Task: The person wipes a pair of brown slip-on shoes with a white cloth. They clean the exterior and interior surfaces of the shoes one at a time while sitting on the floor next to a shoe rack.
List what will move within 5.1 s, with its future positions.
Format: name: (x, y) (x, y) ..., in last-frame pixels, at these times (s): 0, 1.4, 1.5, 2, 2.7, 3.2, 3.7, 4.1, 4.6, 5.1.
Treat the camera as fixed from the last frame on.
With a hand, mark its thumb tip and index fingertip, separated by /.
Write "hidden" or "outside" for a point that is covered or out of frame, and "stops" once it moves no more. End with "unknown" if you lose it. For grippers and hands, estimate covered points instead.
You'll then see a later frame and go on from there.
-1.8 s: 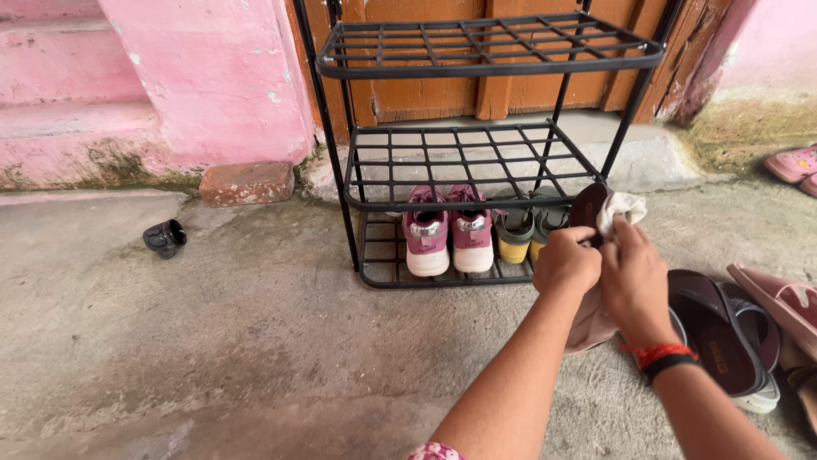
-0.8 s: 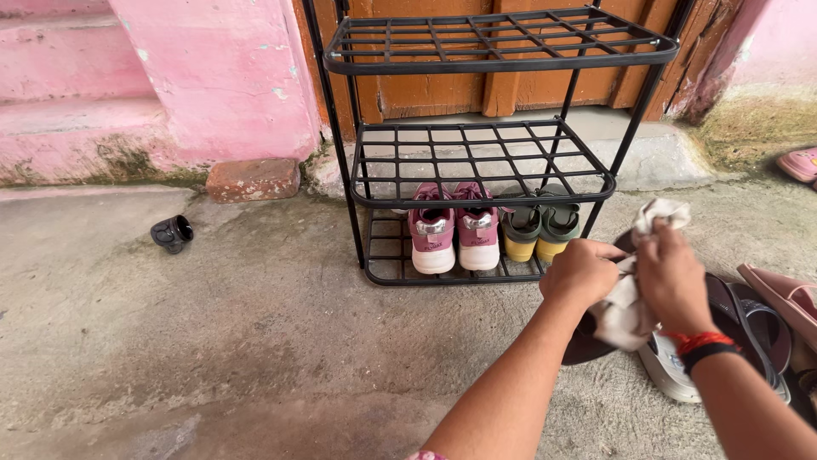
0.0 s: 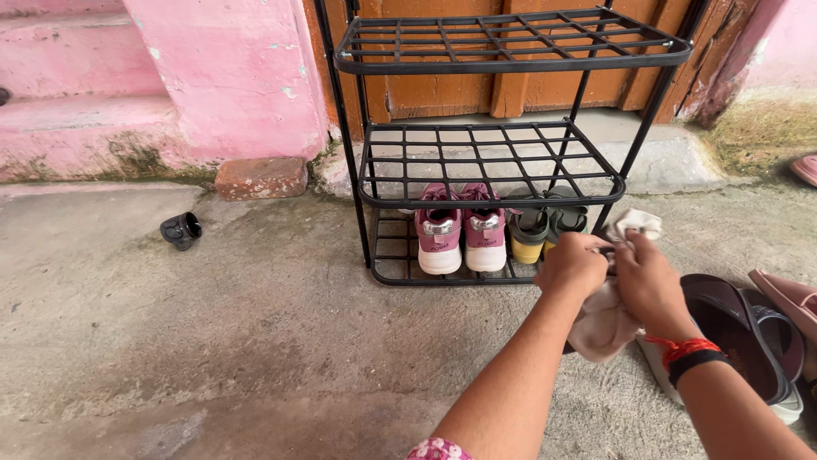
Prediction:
dark brown slip-on sandal: (600, 275) (597, 260) (598, 280) (605, 253) (608, 281) (599, 288) (620, 307) (605, 298) (585, 254) (578, 263)
white cloth: (615, 284) (613, 273) (630, 272) (621, 272) (633, 285) (622, 288) (651, 287) (633, 282) (630, 282) (636, 285)
left hand: (598, 257)/(609, 245) (590, 239)/(601, 226) (607, 246)/(624, 226) (600, 240)/(610, 224) (608, 252)/(622, 238) (606, 243)/(612, 247) (622, 267)/(640, 255) (612, 254)/(590, 251) (588, 240)/(571, 239) (616, 251)/(586, 255)
right hand: (621, 243)/(630, 234) (626, 227)/(624, 220) (640, 220)/(643, 211) (636, 229)/(635, 222) (644, 231)/(643, 226) (630, 246)/(628, 245) (662, 247)/(661, 243) (639, 244)/(635, 242) (649, 233)/(649, 238) (644, 229)/(647, 232)

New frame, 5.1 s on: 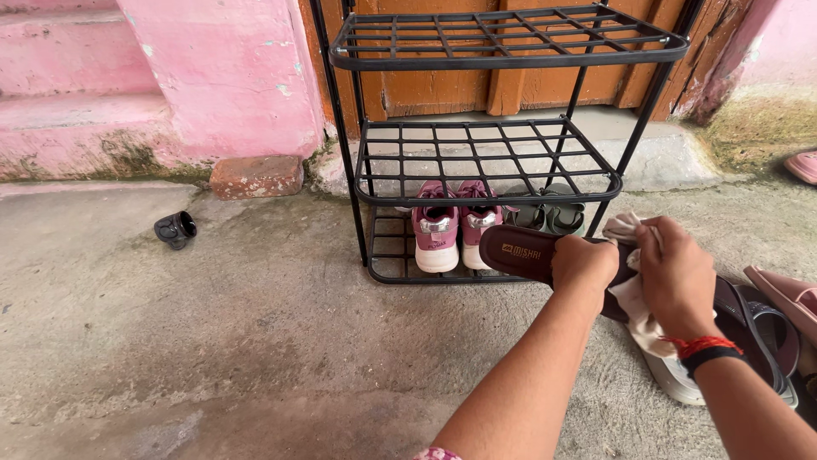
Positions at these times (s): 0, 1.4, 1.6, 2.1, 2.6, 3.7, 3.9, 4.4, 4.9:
dark brown slip-on sandal: (574, 262) (580, 259) (571, 255) (575, 266) (575, 266) (598, 253) (599, 267) (612, 279) (603, 285)
white cloth: (633, 284) (639, 284) (640, 285) (634, 278) (642, 297) (677, 269) (676, 233) (668, 210) (640, 204)
left hand: (613, 250)/(583, 253) (577, 232)/(574, 242) (589, 232)/(565, 241) (569, 236)/(562, 247) (589, 244)/(572, 253) (676, 236)/(660, 240) (648, 222)/(640, 224) (609, 236)/(600, 239) (588, 220)/(580, 230)
right hand: (641, 227)/(644, 231) (694, 236)/(692, 251) (662, 226)/(667, 226) (678, 235)/(678, 252) (652, 223)/(659, 232) (712, 200)/(730, 211) (692, 213)/(707, 212) (657, 214)/(665, 207) (632, 215)/(647, 213)

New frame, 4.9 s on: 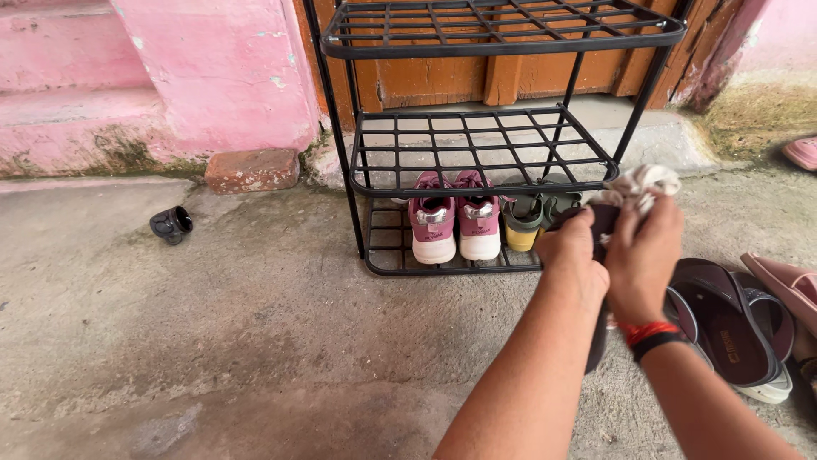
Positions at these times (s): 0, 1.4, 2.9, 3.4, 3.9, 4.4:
dark brown slip-on sandal: (600, 275) (642, 264) (618, 250) (637, 259) (622, 243) (607, 237)
white cloth: (638, 192) (694, 167) (663, 178) (696, 165) (673, 185) (649, 209)
left hand: (586, 208)/(577, 220) (648, 206)/(653, 210) (620, 196)/(622, 197) (639, 200)/(640, 204) (619, 194)/(621, 190) (608, 188)/(613, 190)
right hand: (629, 203)/(645, 201) (680, 189)/(695, 174) (648, 212)/(662, 196) (678, 193)/(699, 171) (656, 226)/(668, 199) (621, 249)/(651, 222)

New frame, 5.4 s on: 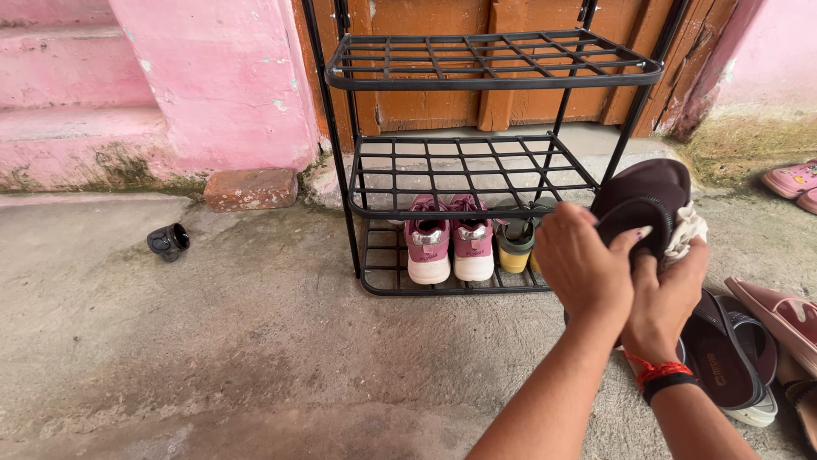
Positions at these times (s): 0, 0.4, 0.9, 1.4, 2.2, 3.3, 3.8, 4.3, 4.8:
dark brown slip-on sandal: (629, 256) (617, 258) (600, 258) (597, 270) (590, 274) (594, 283) (574, 267) (587, 288) (598, 290)
white cloth: (686, 230) (685, 224) (612, 233) (628, 351) (603, 248) (602, 257) (582, 260) (590, 270) (603, 271)
left hand: (635, 233)/(591, 223) (615, 247)/(573, 246) (591, 255)/(571, 234) (573, 270)/(564, 244) (573, 270)/(556, 251) (583, 279)/(577, 261) (564, 267)/(543, 249) (576, 282)/(562, 265) (591, 282)/(578, 264)
right hand: (649, 248)/(681, 231) (652, 235)/(685, 225) (606, 248)/(612, 239) (595, 262)/(597, 259) (592, 260)/(596, 254) (596, 278)/(594, 274) (577, 279)/(583, 271) (590, 294)/(591, 272) (602, 287)/(600, 274)

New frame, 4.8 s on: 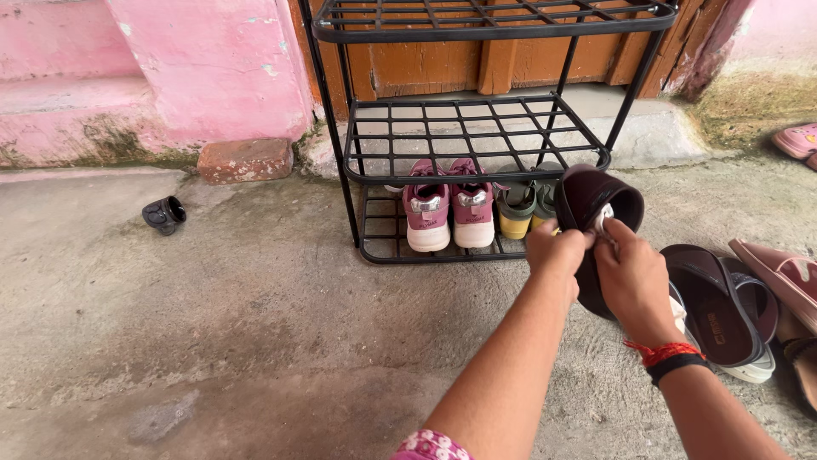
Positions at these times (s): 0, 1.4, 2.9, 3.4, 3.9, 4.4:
dark brown slip-on sandal: (599, 243) (606, 268) (592, 259) (603, 256) (625, 258) (614, 266)
white cloth: (604, 224) (629, 368) (621, 342) (627, 346) (651, 351) (630, 357)
left hand: (591, 235)/(579, 218) (598, 256)/(570, 242) (570, 248)/(560, 238) (585, 243)/(561, 229) (610, 249)/(583, 230) (599, 258)/(583, 240)
right hand: (603, 239)/(601, 227) (614, 253)/(612, 239) (600, 255)/(592, 232) (614, 250)/(604, 236) (633, 248)/(622, 231) (623, 255)/(617, 235)

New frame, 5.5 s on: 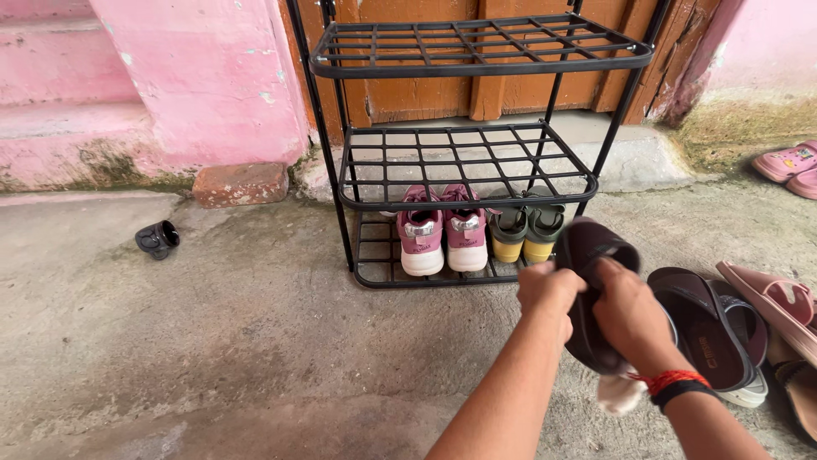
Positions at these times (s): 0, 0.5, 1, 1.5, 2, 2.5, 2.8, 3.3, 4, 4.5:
dark brown slip-on sandal: (595, 294) (586, 288) (601, 289) (599, 290) (591, 286) (592, 274) (591, 272) (605, 271) (609, 273) (618, 275)
white cloth: (619, 391) (608, 377) (613, 378) (616, 379) (603, 367) (644, 278) (589, 227) (615, 219) (615, 221) (648, 281)
left hand: (582, 284)/(566, 265) (576, 278)/(553, 264) (591, 280)/(559, 259) (589, 278)/(556, 265) (585, 272)/(555, 260) (596, 278)/(564, 249) (602, 270)/(582, 250) (608, 275)/(588, 248) (612, 275)/(594, 253) (619, 282)/(596, 253)
right hand: (608, 294)/(599, 268) (601, 294)/(588, 265) (614, 296)/(601, 265) (616, 292)/(600, 259) (617, 292)/(598, 259) (677, 229)/(669, 221) (612, 249)/(594, 224) (637, 248)/(629, 207) (638, 252)/(623, 212) (665, 244)/(656, 225)

